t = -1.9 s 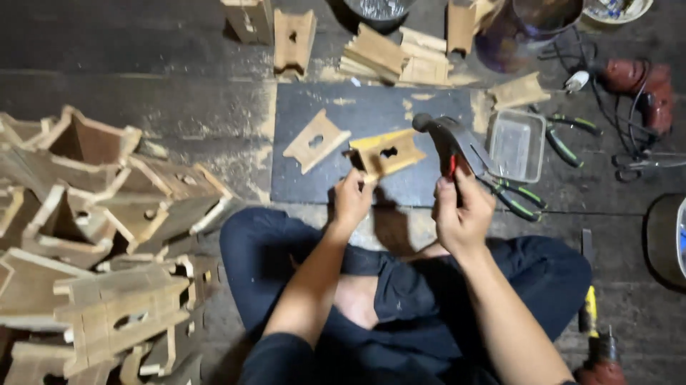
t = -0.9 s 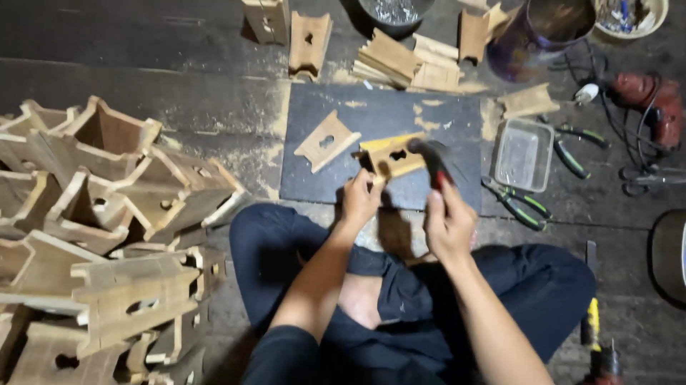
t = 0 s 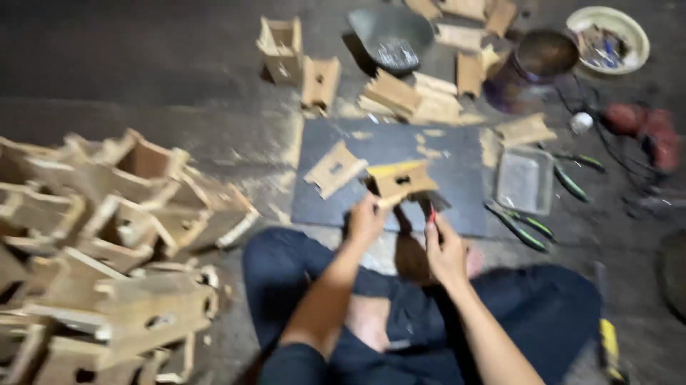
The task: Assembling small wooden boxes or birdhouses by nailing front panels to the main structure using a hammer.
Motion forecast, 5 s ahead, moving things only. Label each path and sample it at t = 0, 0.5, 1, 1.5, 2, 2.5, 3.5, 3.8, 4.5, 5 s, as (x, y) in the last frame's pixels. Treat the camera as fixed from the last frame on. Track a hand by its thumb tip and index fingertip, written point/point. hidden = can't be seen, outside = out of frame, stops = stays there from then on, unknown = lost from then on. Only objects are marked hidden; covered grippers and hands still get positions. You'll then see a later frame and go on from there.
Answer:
claw hammer with red and black handle: (431, 213) (435, 246) stops
left hand: (383, 207)/(379, 206) (389, 206)/(376, 185) (386, 206)/(380, 184) (386, 210)/(382, 185) (385, 209)/(379, 184) (385, 210)/(380, 185) (386, 209)/(379, 184) (386, 209)/(380, 184) (386, 208)/(381, 183) (399, 204)/(399, 184)
right hand: (429, 225)/(430, 215) (465, 223)/(468, 219) (501, 199)/(512, 195) (436, 180)/(435, 176) (407, 195)/(409, 195) (406, 195)/(403, 191) (407, 196)/(403, 191) (405, 194)/(402, 191) (404, 194)/(397, 190) (453, 258)/(455, 249)

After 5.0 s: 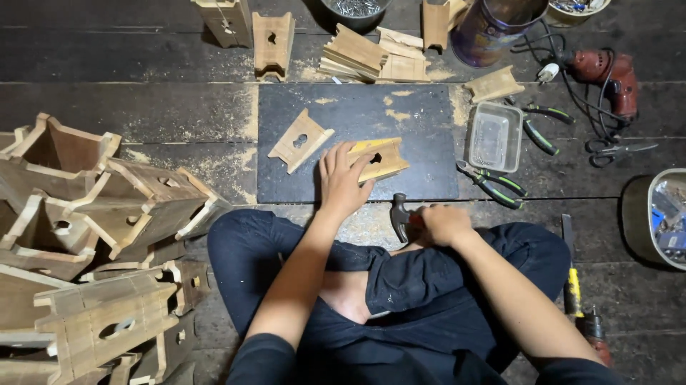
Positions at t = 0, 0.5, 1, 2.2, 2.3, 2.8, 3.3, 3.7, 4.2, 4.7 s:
claw hammer with red and black handle: (414, 220) (433, 187) (414, 179) (458, 162) (463, 165) (433, 176) (405, 186) (404, 182) (435, 176) (413, 191)
right hand: (431, 231)/(432, 221) (432, 209)/(433, 184) (414, 199)/(414, 176) (447, 197)/(467, 159) (445, 197)/(469, 162) (415, 194)/(430, 173) (400, 211)/(408, 187) (402, 210)/(407, 187) (421, 199)/(435, 176) (405, 207)/(411, 186)

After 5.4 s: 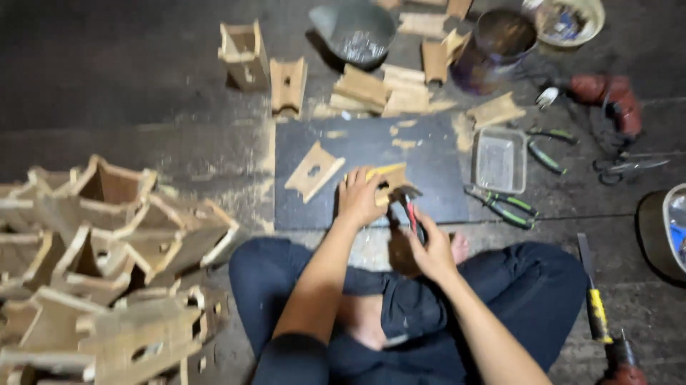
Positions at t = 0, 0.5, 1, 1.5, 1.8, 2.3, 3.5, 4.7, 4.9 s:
claw hammer with red and black handle: (411, 212) (428, 239) (424, 264) (430, 257) stops
partly assembled wooden box: (385, 183) (378, 197) (376, 208) (376, 208) (376, 208) (376, 208) (396, 198) (411, 196) (410, 197)
wooden panel with keyhole cutout: (314, 171) (314, 171) (313, 180) (310, 191) (327, 200) (378, 193) (384, 191) (396, 191) (395, 192)
left hand: (386, 208)/(381, 178) (370, 204)/(344, 181) (317, 174)/(311, 177) (310, 194)/(294, 193) (341, 220)/(333, 209) (400, 259)/(389, 242) (358, 216)/(345, 211) (387, 215)/(388, 173) (386, 216)/(386, 174)
right hand: (407, 234)/(412, 212) (453, 271)/(436, 245) (443, 275)/(435, 261) (443, 269)/(442, 249) (402, 251)/(415, 204) (397, 226)/(392, 172) (490, 187)/(492, 183) (479, 187)/(477, 183) (477, 186)/(477, 182)

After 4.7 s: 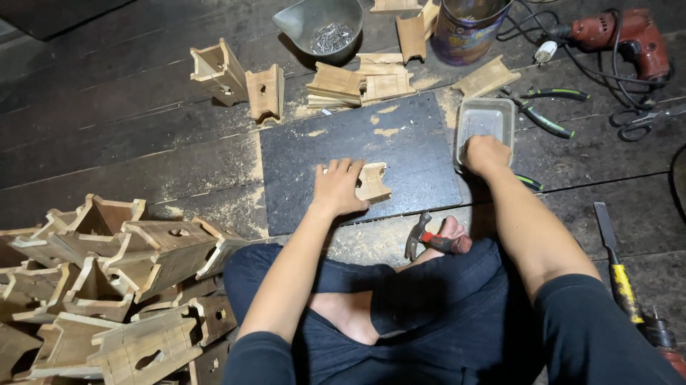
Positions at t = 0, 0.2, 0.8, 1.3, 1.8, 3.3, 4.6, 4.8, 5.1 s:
claw hammer with red and black handle: (431, 238) (431, 238) (431, 238) (431, 238) (431, 238) (431, 238) (406, 196) stops
partly assembled wooden box: (359, 189) (358, 191) (352, 188) (345, 191) (339, 193) (347, 192) stops
right hand: (472, 157)/(471, 154) (469, 158)/(469, 153) (423, 134)/(421, 129) (390, 173)/(374, 176) (381, 195)/(368, 181) (411, 216)/(412, 198) (404, 218)/(403, 194) (402, 217)/(403, 197) (404, 218)/(410, 196)

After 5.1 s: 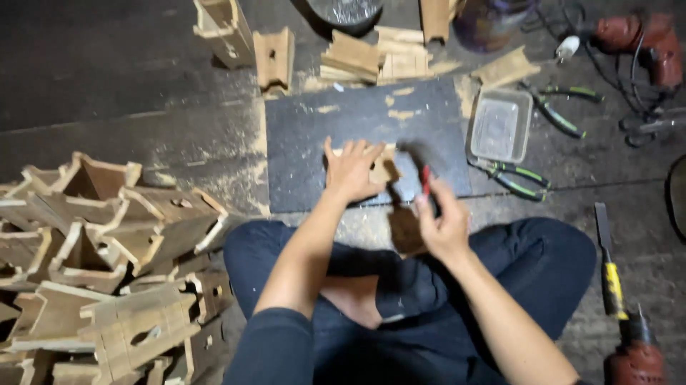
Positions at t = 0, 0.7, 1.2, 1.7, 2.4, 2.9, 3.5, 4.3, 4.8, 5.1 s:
claw hammer with red and black handle: (424, 179) (419, 183) (417, 179) (414, 189) (428, 216) (444, 217) stops
partly assembled wooden box: (370, 170) (368, 171) (368, 168) (371, 171) (363, 186) (367, 178) (373, 176) (381, 177) stops
wooden panel with keyhole cutout: (370, 165) (367, 165) (368, 162) (371, 165) (362, 178) (368, 171) (371, 167) (380, 168) stops
left hand: (381, 187)/(381, 149) (381, 189)/(380, 149) (379, 186)/(379, 146) (381, 192)/(380, 152) (343, 204)/(352, 159) (385, 178)/(362, 146) (349, 200)/(357, 157) (354, 195)/(363, 163) (359, 198)/(358, 158) (361, 171)/(352, 171)
right hand: (419, 201)/(426, 179) (416, 201)/(419, 181) (414, 201)/(419, 179) (414, 207)/(414, 188) (442, 243)/(440, 217) (485, 162)/(488, 149) (496, 150)/(492, 134) (498, 146)/(492, 139) (506, 140)/(497, 129) (501, 126)/(501, 122)

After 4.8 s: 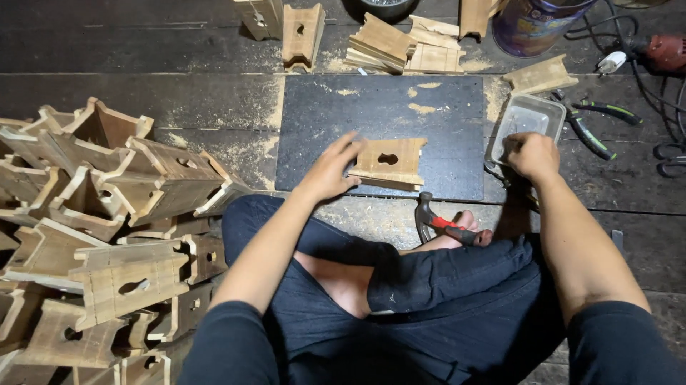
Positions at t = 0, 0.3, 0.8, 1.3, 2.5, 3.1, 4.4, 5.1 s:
partly assembled wooden box: (387, 169) (389, 165) (394, 155) (391, 155) (395, 154) (398, 153) stops
wooden panel with keyhole cutout: (388, 159) (388, 155) (394, 145) (392, 146) (394, 146) (397, 145) stops
left hand: (358, 185)/(365, 144) (365, 158)/(356, 156) (357, 136)/(364, 147) (369, 135)/(364, 139) (373, 135)/(369, 142) (370, 137)/(370, 143) (375, 136)/(374, 143) (383, 133)/(377, 138)
right hand: (516, 153)/(509, 141) (515, 139)/(516, 134) (483, 116)/(481, 114) (428, 120)/(427, 118) (437, 134)/(437, 136) (411, 167)/(410, 164) (409, 167)/(407, 169) (399, 166)/(400, 168)

